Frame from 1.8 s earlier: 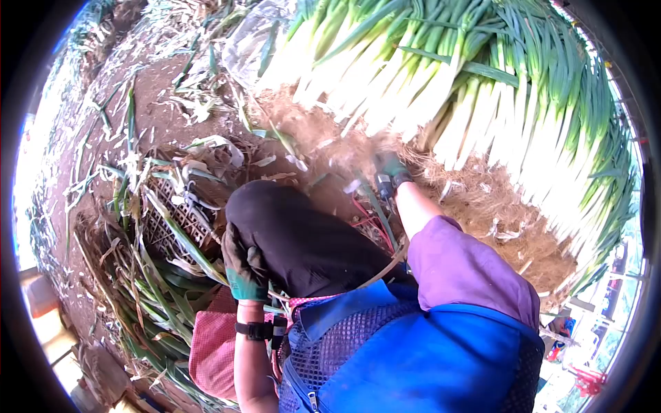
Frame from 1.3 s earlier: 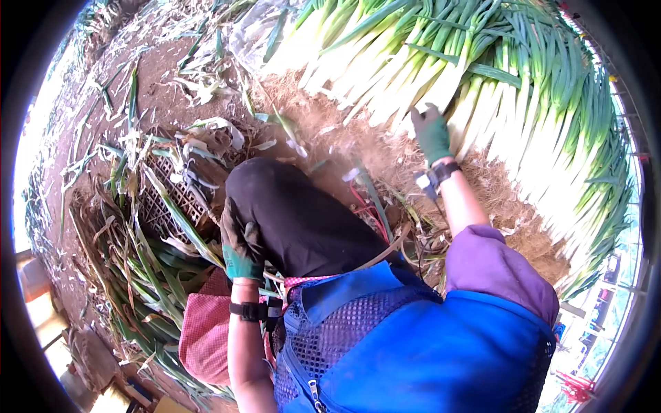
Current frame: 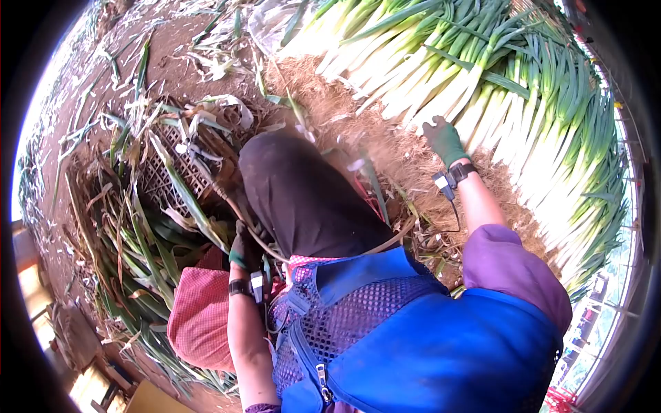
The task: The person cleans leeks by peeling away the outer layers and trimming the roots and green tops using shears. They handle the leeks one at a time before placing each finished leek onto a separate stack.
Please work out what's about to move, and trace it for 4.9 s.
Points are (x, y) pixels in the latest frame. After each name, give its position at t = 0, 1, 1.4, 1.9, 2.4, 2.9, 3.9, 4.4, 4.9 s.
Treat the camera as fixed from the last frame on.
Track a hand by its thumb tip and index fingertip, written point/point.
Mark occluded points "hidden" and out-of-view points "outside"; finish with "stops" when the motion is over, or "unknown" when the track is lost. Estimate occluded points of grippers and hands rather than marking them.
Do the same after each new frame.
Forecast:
metal hand tool with hose: (201, 168) (208, 211) (208, 208) (210, 200) (186, 208) (210, 224) (231, 284) (229, 273) (194, 239)
slender leek: hidden (89, 268) (89, 268) (101, 262) (95, 362) (198, 269) (200, 268) (202, 265) (204, 270)
left hand: (240, 217)/(252, 218) (251, 277)/(234, 255) (115, 289)/(106, 286) (115, 272)/(104, 271) (105, 370)/(104, 359) (192, 280)/(188, 272) (199, 272)/(196, 272) (199, 275)/(200, 269) (199, 283)/(202, 275)
right hand: (426, 123)/(435, 121) (212, 229)/(202, 199) (226, 238)/(214, 189) (230, 227)/(223, 183) (198, 232)/(204, 214) (217, 243)/(216, 216) (271, 293)/(250, 274) (255, 283)/(240, 263) (208, 256)/(208, 236)

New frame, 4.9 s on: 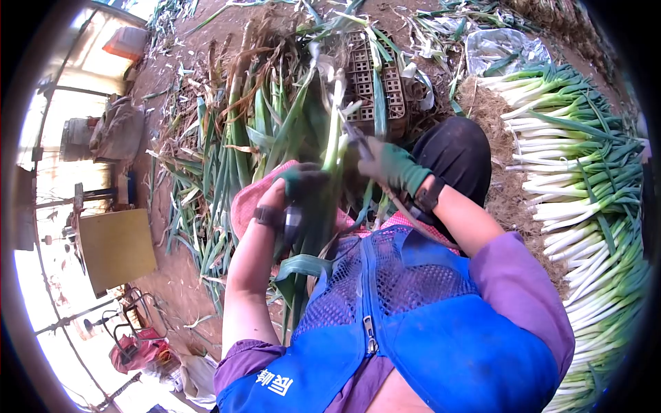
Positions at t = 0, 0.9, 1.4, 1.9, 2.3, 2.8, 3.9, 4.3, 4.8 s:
metal hand tool with hose: (357, 140) (355, 118) (360, 123) (354, 126) (352, 123) (355, 139) (350, 113) (364, 92) (361, 118)
thick leek with broad leaves: hidden (229, 117) (229, 117) (232, 116) (219, 142) (288, 122) (318, 132) (320, 143) (305, 130)
left hand: (323, 174)/(327, 172) (328, 183)/(328, 181) (260, 125)/(261, 125) (242, 133)/(223, 126) (226, 154)/(218, 152) (305, 133)/(281, 123) (318, 135)/(310, 134) (320, 150)/(312, 147) (299, 129)/(303, 134)
right hand: (363, 160)/(369, 149) (355, 126)/(362, 119) (362, 138)/(374, 122) (353, 143)/(369, 117) (354, 140)/(366, 126) (353, 152)/(357, 150) (350, 121)/(357, 124) (356, 103)/(364, 108) (360, 129)/(368, 128)

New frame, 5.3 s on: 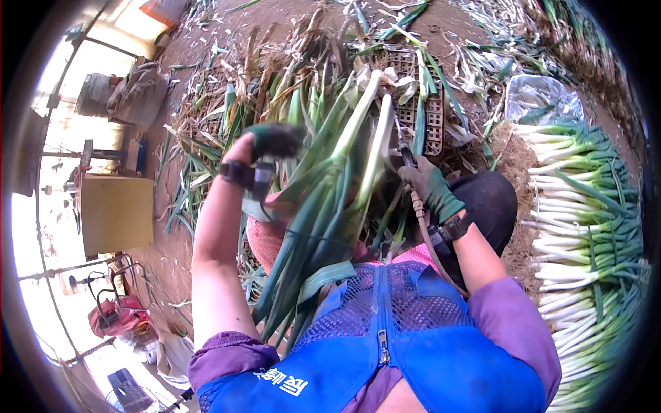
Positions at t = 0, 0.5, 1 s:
metal hand tool with hose: (405, 160) (395, 152) (388, 151)
left hand: (301, 137)/(299, 141) (289, 98)/(281, 95) (287, 97)/(279, 88)
right hand: (403, 171)/(406, 170) (392, 167)/(398, 153) (384, 165)/(392, 154)

